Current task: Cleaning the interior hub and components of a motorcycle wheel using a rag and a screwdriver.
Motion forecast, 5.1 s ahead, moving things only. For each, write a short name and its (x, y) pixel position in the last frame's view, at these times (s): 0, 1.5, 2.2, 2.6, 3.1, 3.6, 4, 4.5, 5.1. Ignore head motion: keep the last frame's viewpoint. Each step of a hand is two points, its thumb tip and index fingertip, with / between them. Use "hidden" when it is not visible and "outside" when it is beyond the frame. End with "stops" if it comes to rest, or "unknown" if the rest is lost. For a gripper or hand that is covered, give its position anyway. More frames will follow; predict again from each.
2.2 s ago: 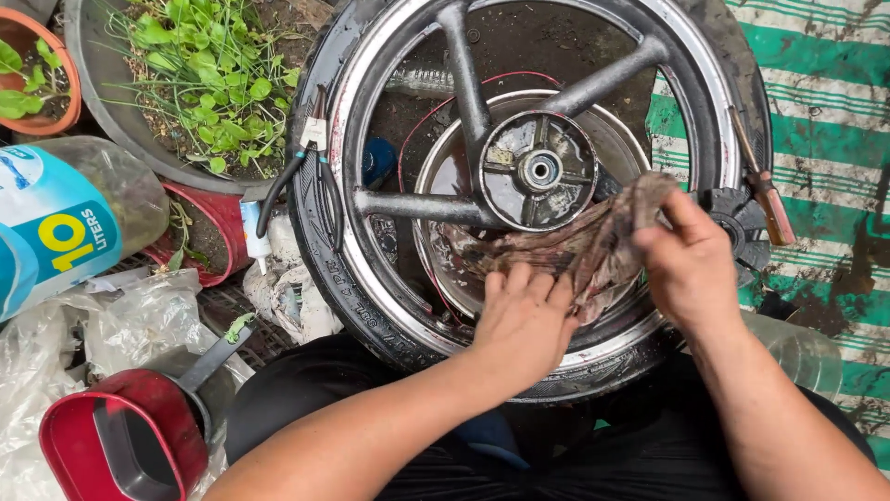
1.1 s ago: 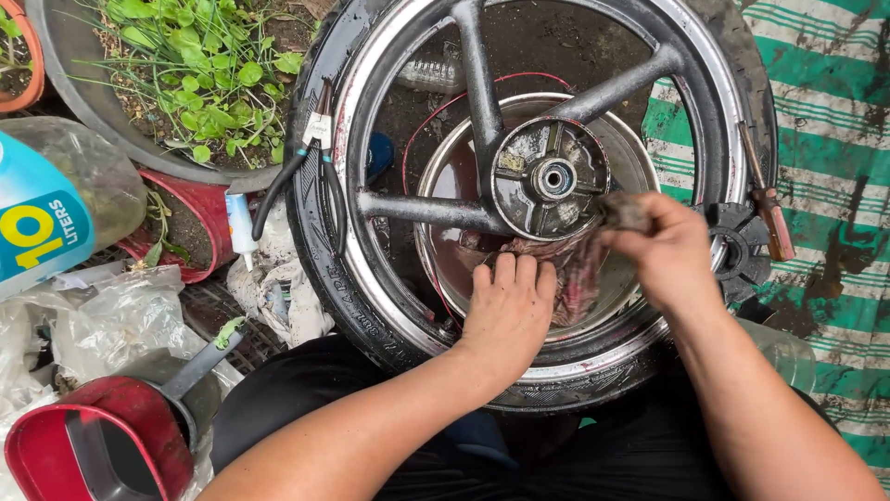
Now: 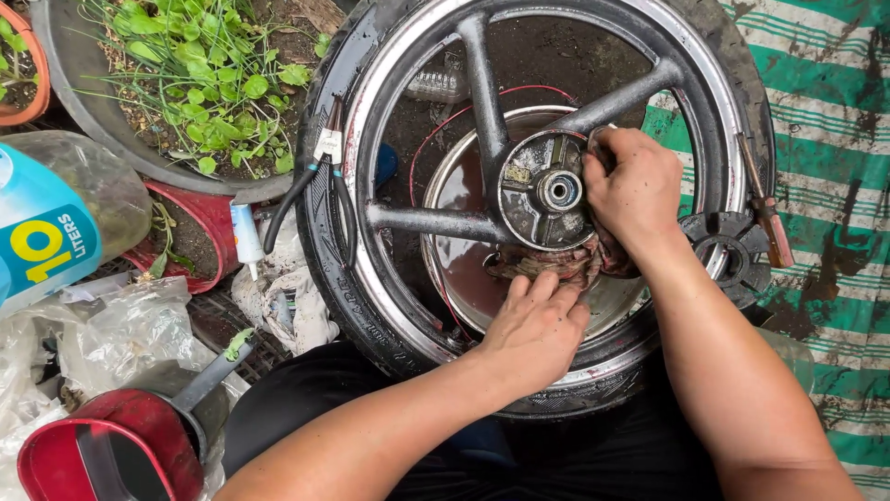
dirty brown rag: (573, 260) (584, 255) (552, 319) (499, 286) (508, 274) (531, 283) (532, 281) (506, 259) (504, 250)
black segmented rubber hub damper: (722, 260) (722, 260) (722, 260) (722, 260) (722, 259) (800, 304) (746, 316) hidden hidden
left hand: (579, 328)/(576, 313) (556, 304)/(567, 277) (521, 358)/(531, 271) (467, 278)/(474, 269) (507, 297)/(504, 272) (523, 306)/(520, 272) (529, 305)/(524, 267) (516, 312)/(504, 271) (511, 316)/(501, 277)
right hand: (592, 161)/(597, 147) (622, 211)/(598, 181) (595, 314)/(596, 285) (667, 331)/(650, 286) (721, 291)/(722, 277) (865, 297)/(850, 285) (851, 277)/(776, 295) (625, 297)/(619, 279) (570, 294)/(571, 278)

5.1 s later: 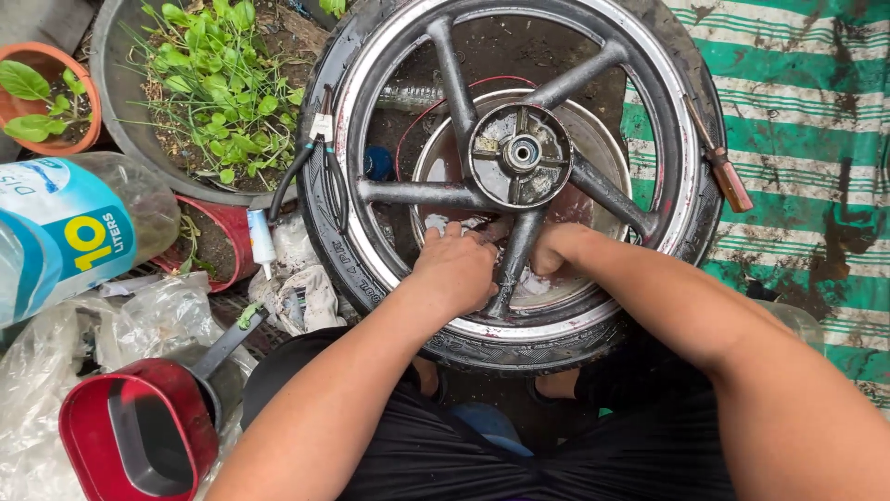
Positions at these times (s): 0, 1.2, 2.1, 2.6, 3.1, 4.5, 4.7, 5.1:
black segmented rubber hub damper: hidden (607, 264) (603, 280) (613, 263) (626, 206) (536, 176) (526, 173) (521, 183)
left hand: (492, 287)/(481, 256) (479, 178)/(486, 147) (476, 184)/(476, 171) (478, 184)/(474, 170) (489, 169)/(490, 142) (504, 203)/(494, 183) (495, 195)/(476, 160) (490, 190)/(478, 155)
right hand: (558, 280)/(558, 267) (665, 299)/(619, 266) (663, 310)/(612, 268) (644, 328)/(622, 271) (609, 267)/(624, 218) (582, 188)/(583, 146) (572, 183)/(577, 151) (566, 192)/(571, 171)

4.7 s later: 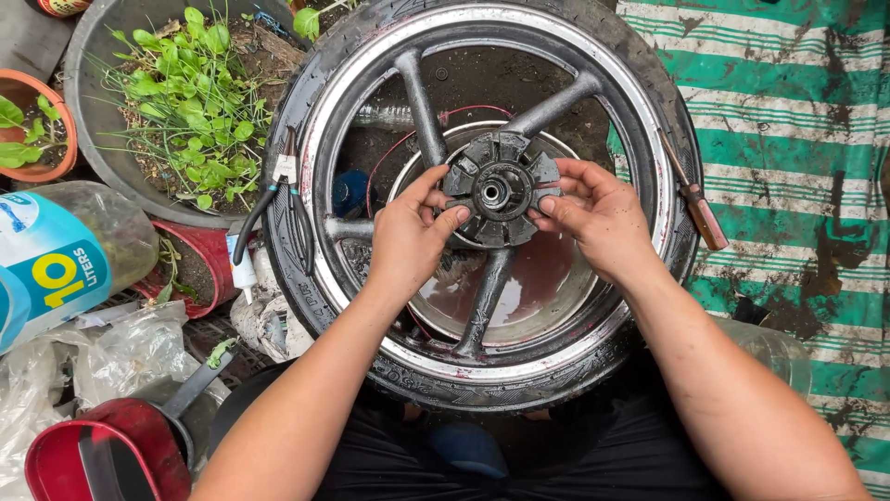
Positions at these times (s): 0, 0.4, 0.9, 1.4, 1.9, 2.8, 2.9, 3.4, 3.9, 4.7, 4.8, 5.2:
black segmented rubber hub damper: (499, 189) (496, 198) (494, 196) (492, 204) (491, 202) (491, 204) stops
left hand: (465, 215)/(447, 177) (461, 210)/(448, 173) (450, 241)/(444, 166) (449, 236)/(446, 173) (448, 234)/(445, 176) (450, 236)/(443, 181) (450, 237)/(444, 181) (452, 239)/(446, 182) (452, 235)/(447, 178) (452, 233)/(445, 175) stops
right hand: (546, 202)/(551, 168) (542, 210)/(548, 186) (542, 216)/(545, 190) (537, 230)/(548, 196) (530, 234)/(549, 194) (534, 238)/(546, 189) (538, 238)/(547, 189) (539, 241)/(548, 195) (538, 237)/(550, 204) (537, 252)/(546, 216) stops

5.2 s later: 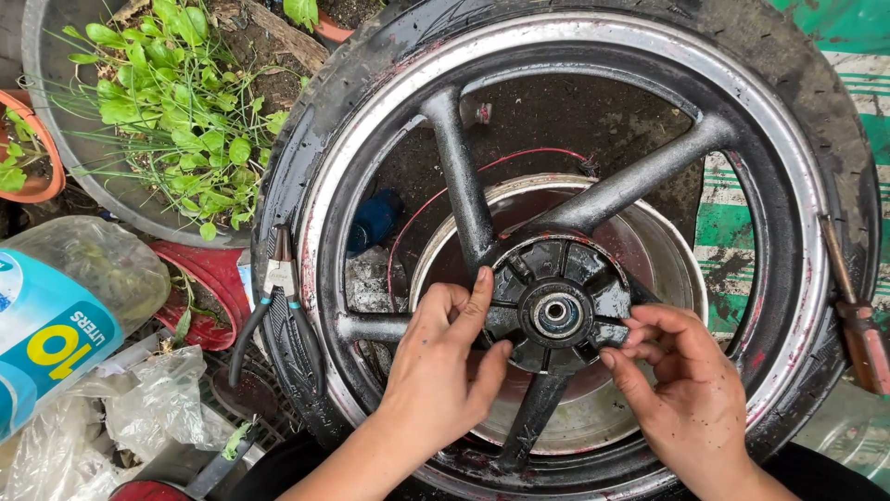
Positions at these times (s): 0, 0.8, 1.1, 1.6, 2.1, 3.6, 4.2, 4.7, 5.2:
left hand: (494, 343)/(488, 277) (494, 334)/(493, 277) (493, 334)/(488, 278) (490, 336)/(487, 278) (493, 339)/(490, 280) (522, 369)/(482, 275) (532, 365)/(492, 267) (529, 344)/(516, 288) (530, 338)/(517, 285)
right hand: (610, 364)/(632, 313) (606, 362)/(625, 313) (612, 369)/(626, 309) (610, 386)/(627, 321) (610, 361)/(626, 319) (604, 384)/(608, 347) (584, 393)/(612, 338) (594, 339)/(592, 300) (577, 329)/(582, 296)

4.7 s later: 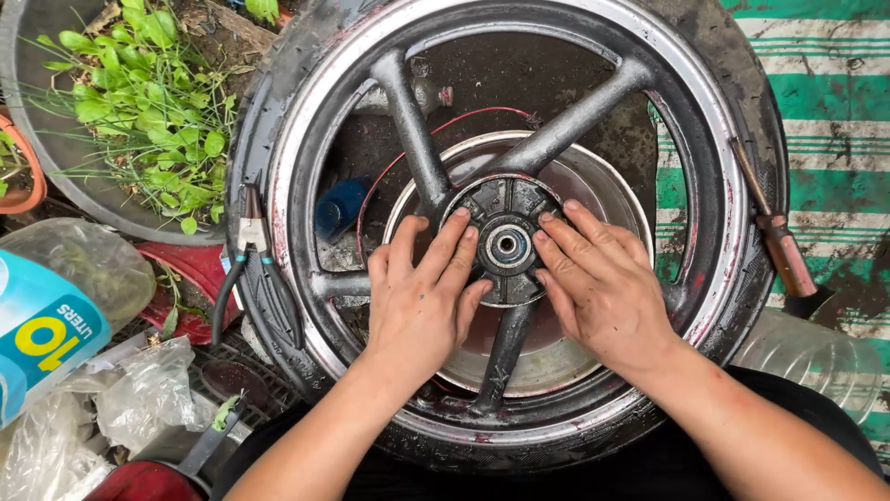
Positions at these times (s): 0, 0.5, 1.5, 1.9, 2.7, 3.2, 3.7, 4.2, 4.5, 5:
black segmented rubber hub damper: (506, 242) (503, 245) (502, 242) (500, 238) (496, 222) (489, 219) (487, 224) (486, 220) (483, 221) (490, 213)
left hand: (485, 283)/(469, 231) (487, 278)/(471, 230) (483, 280)/(485, 208) (487, 272)/(477, 211) (482, 248)/(475, 188) (487, 252)/(482, 192) (435, 229)/(427, 177) (444, 205)/(425, 183) (445, 206)/(421, 184) (439, 229)/(382, 159)
right hand: (544, 272)/(537, 235) (527, 263)/(528, 232) (516, 270)/(523, 209) (529, 262)/(530, 206) (528, 224)/(521, 194) (510, 232)/(502, 191) (508, 252)/(508, 182) (477, 257)/(479, 192) (477, 259)/(478, 193) (519, 253)/(526, 179)

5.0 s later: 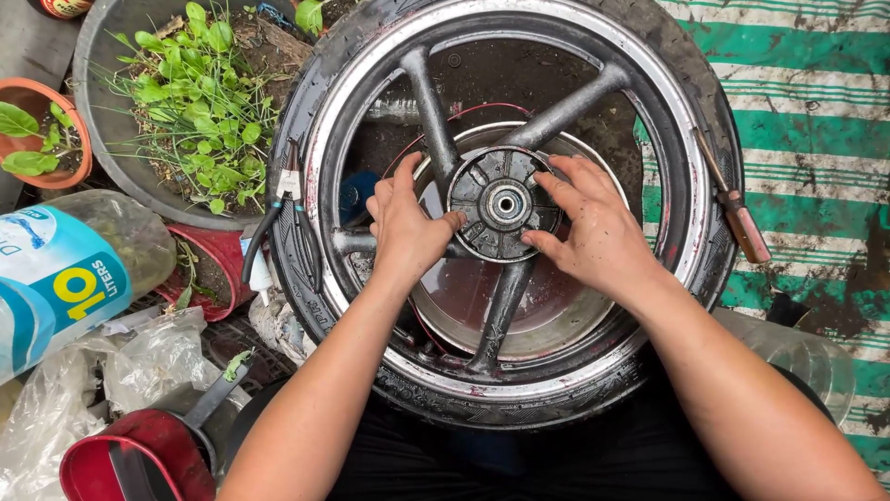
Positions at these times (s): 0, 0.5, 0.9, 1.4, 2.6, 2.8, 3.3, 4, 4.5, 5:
left hand: (460, 218)/(415, 158) (498, 246)/(433, 153) (499, 249)/(431, 151) (472, 224)/(415, 144) (451, 226)/(471, 153) (468, 244)/(505, 169) (437, 208)/(433, 129) (322, 209)/(313, 209) (443, 282)/(444, 246) (510, 301)/(511, 277)
right hand: (529, 240)/(537, 176) (558, 229)/(582, 161) (547, 234)/(574, 169) (549, 207)/(573, 165) (583, 224)/(544, 171) (583, 241)/(545, 168) (583, 214)/(568, 158) (617, 279)/(605, 269) (553, 250)/(560, 221) (575, 275)/(598, 287)

